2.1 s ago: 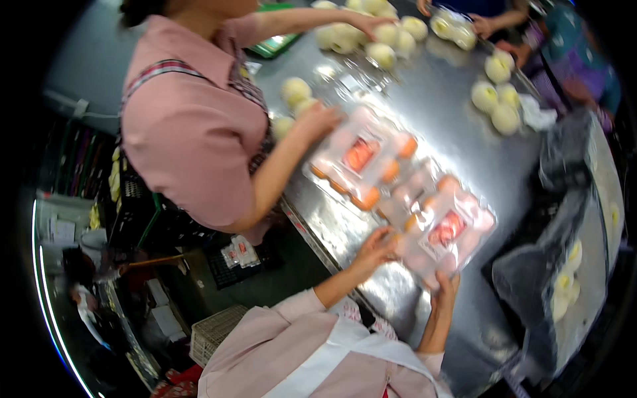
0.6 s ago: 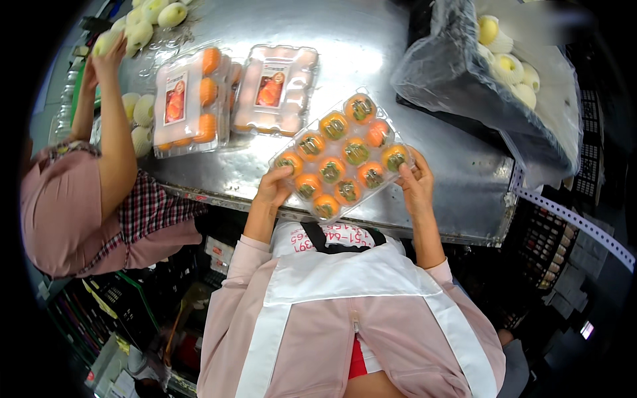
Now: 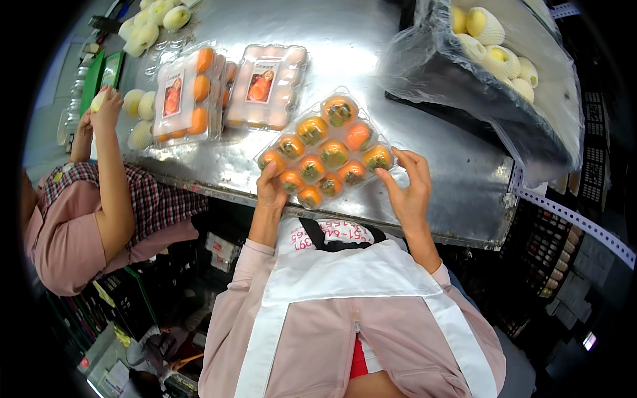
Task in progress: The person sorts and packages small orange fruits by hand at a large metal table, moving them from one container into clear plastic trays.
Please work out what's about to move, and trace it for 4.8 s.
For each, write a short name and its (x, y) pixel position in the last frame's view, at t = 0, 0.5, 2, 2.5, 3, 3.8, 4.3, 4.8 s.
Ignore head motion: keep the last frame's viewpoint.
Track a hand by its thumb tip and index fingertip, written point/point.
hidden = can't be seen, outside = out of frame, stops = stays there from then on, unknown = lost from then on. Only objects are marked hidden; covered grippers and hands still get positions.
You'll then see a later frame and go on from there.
clear plastic clamshell of persimmons: (324, 154) (313, 160) (219, 174) (234, 211) (234, 206) (228, 217) (210, 247) (218, 245)
crumpled white wiping tissue: hidden hidden (467, 180) (343, 122) (334, 48) (327, 64) (223, 157) (332, 185)
small orange persimmon: (352, 173) (340, 176) (243, 172) (259, 214) (260, 211) (254, 218) (229, 237) (235, 236)
small orange persimmon: (312, 168) (304, 170) (212, 193) (230, 233) (227, 230) (226, 238) (216, 265) (223, 263)
small orange persimmon: (291, 146) (284, 147) (185, 185) (204, 227) (200, 222) (199, 234) (194, 268) (203, 268)
left hand: (273, 162)/(283, 147) (270, 161)/(273, 151) (180, 206)/(186, 191) (199, 242)/(201, 226) (196, 240)/(201, 223) (195, 250)/(198, 233) (197, 286)/(200, 274) (204, 282)/(204, 267)
right hand: (381, 173)/(397, 151) (368, 169)/(377, 151) (470, 188)/(474, 184) (344, 115)/(342, 104) (342, 53)/(345, 57) (331, 80)/(328, 78) (233, 172)/(227, 171) (342, 193)/(329, 195)

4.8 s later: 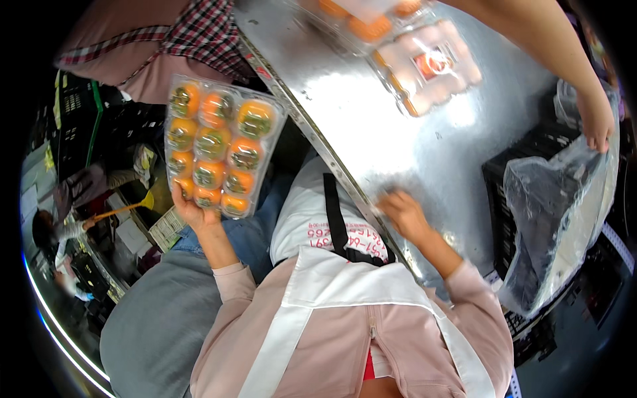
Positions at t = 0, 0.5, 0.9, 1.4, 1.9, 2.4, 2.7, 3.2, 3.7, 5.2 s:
clear plastic clamshell of persimmons: (217, 149) (225, 163) (223, 151) (272, 134) (338, 141) (416, 174) (430, 171) (433, 173) (423, 162) (426, 158)
crumpled white wiping tissue: (386, 193) (255, 9) (345, 125) (421, 184) (433, 261) (437, 270) (433, 268) (428, 289) (431, 289) (432, 311)
small orange persimmon: (245, 154) (254, 170) (251, 156) (292, 161) (359, 180) (414, 198) (429, 191) (434, 188) (426, 178) (429, 172)
small orange persimmon: (208, 174) (218, 186) (215, 175) (252, 158) (331, 165) (404, 175) (421, 175) (428, 177) (416, 165) (420, 159)
small orange persimmon: (180, 164) (189, 177) (188, 163) (231, 130) (301, 113) (414, 141) (430, 145) (434, 152) (423, 140) (427, 137)
left hand: (172, 184)/(182, 162) (184, 197)/(192, 177) (179, 184)/(189, 164) (202, 144)/(218, 124) (257, 118)/(280, 106) (379, 127)/(384, 120) (405, 131)/(407, 128) (417, 140)/(416, 139) (402, 147)/(382, 125) (339, 150)/(334, 130)
right hand: (387, 206)/(377, 199) (274, 24)/(266, 18) (352, 140)/(343, 134) (406, 202)/(400, 194) (421, 266)/(419, 259) (420, 269)/(422, 263) (416, 262)/(419, 257) (420, 289)/(421, 285) (427, 287)/(431, 282) (427, 314)/(428, 311)

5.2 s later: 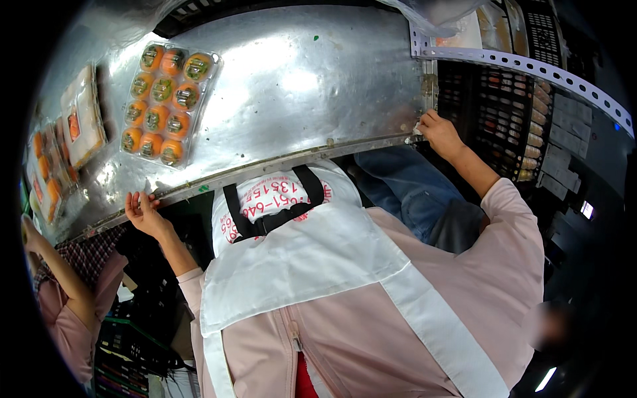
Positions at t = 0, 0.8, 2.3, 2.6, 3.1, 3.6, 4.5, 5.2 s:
clear plastic clamshell of persimmons: (164, 104) (164, 104) (180, 111) (184, 122) (187, 117) (127, 171) (149, 134) (150, 138)
crumpled white wiping tissue: (419, 127) (421, 110) (378, 89) (378, 89) (378, 89) hidden hidden hidden
small orange persimmon: (186, 96) (186, 96) (196, 81) (199, 91) (200, 87) (126, 138) hidden hidden
small orange persimmon: (156, 118) (156, 118) (181, 124) (188, 134) (190, 129) (134, 180) (143, 142) (146, 145)
small orange persimmon: (136, 113) (136, 113) (161, 142) (169, 151) (173, 150) (133, 207) (145, 168) (153, 170)
left hand: (141, 193)/(130, 192) (143, 192)/(132, 189) (168, 142)/(147, 139) (168, 142)/(142, 135) (170, 132)/(155, 124) (108, 199)/(110, 185) (133, 105)/(131, 103) (127, 111)/(112, 107)
right hand: (425, 135)/(421, 131) (428, 126)/(429, 123) (181, 66)/(197, 41) (183, 76)/(197, 45) (180, 79)/(188, 51) (116, 114)/(102, 109) (116, 100)/(111, 90) (114, 108)/(111, 94)

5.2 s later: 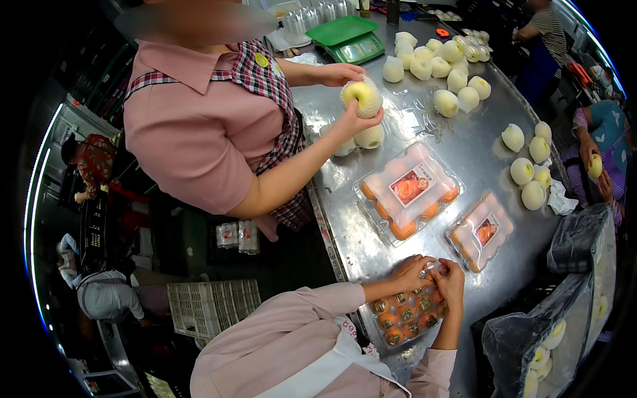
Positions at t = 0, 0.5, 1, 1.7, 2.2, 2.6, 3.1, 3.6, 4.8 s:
clear plastic clamshell of persimmons: (406, 308) (410, 306) (409, 308) (411, 309) (408, 318) (402, 328) (407, 331) (400, 332) (412, 303)
small orange persimmon: (406, 313) (407, 312) (405, 314) (404, 316) (401, 325) hidden hidden hidden (403, 307)
small orange persimmon: (387, 320) (388, 320) (385, 322) (395, 299) (391, 311) hidden hidden hidden (394, 293)
left hand: (429, 285)/(433, 263) (430, 286)/(437, 262) (430, 287)/(432, 271) (420, 289)/(423, 271) (413, 283)/(416, 281) (410, 298)/(411, 299) (413, 302)/(415, 302) (409, 304)/(412, 301) (402, 269)/(404, 265)
right hand: (434, 272)/(443, 262) (431, 272)/(442, 260) (431, 278)/(443, 271) (428, 285)/(438, 272) (422, 283)/(432, 282) (413, 305)/(417, 292) (421, 316)/(419, 301) (412, 324)/(415, 307) (449, 358)/(450, 352)

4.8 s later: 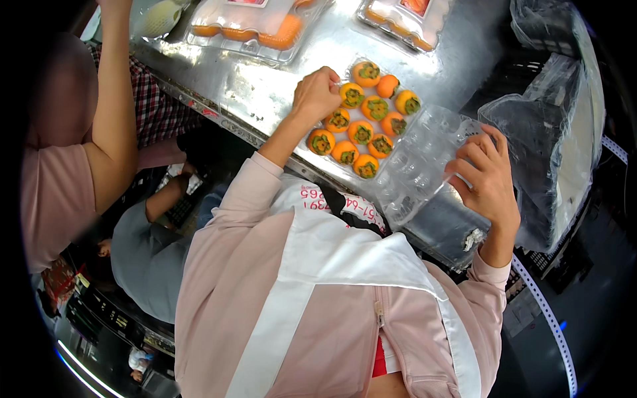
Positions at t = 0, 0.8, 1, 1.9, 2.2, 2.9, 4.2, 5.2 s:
clear plastic clamshell of persimmons: (368, 121) (352, 103) stops
small orange persimmon: (394, 124) (378, 106) (382, 105) (415, 122) (408, 127) (386, 102) stops
small orange persimmon: (360, 132) (343, 114) (346, 116) (349, 118) (349, 118) (349, 118) (345, 117) (365, 116)
small orange persimmon: (337, 120) (316, 97) (320, 101) stops
left hand: (332, 87)/(333, 81) (300, 91)/(300, 80) (304, 99)/(303, 85) (286, 112)/(282, 93) (287, 123)/(283, 106) (241, 44)/(261, 48) (311, 104)/(313, 95) (325, 118)/(321, 91)
right hand: (459, 177)/(457, 171) (390, 126)/(403, 116) (377, 115)/(398, 107) (438, 122)/(406, 106) (423, 119)/(403, 108) (370, 108)/(395, 97) (350, 130)/(345, 107) (355, 126)/(374, 106)

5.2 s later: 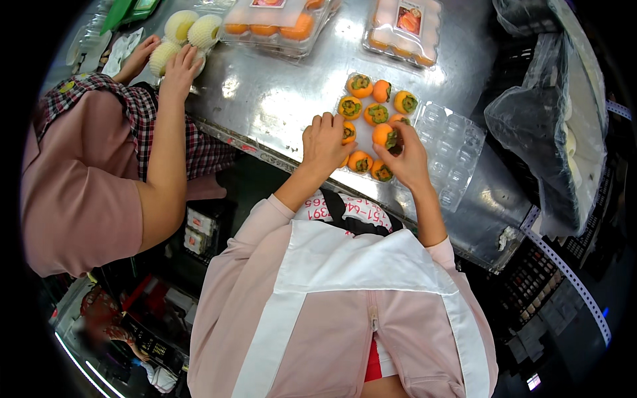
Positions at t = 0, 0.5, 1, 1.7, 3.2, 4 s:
clear plastic clamshell of persimmons: (374, 127) (374, 127) (374, 127) (374, 127) (492, 212) (489, 212)
small orange persimmon: (400, 122) (400, 122) (400, 122) (400, 122) (502, 210) (500, 210)
small orange persimmon: (385, 136) (368, 137) (370, 136) (395, 145) (485, 217) (488, 216)
small orange persimmon: (345, 132) (330, 130) (327, 131) (346, 133) (474, 215) (472, 215)
left hand: (351, 143)/(343, 120) (332, 149)/(331, 117) (320, 129)/(337, 114) (349, 145)/(349, 118) (357, 158)/(360, 151) (351, 160)/(353, 154)
right hand: (378, 147)/(392, 127) (365, 149)/(373, 125) (365, 149)/(376, 126) (399, 149)/(397, 135) (476, 217)/(489, 224) (487, 216)/(496, 225)

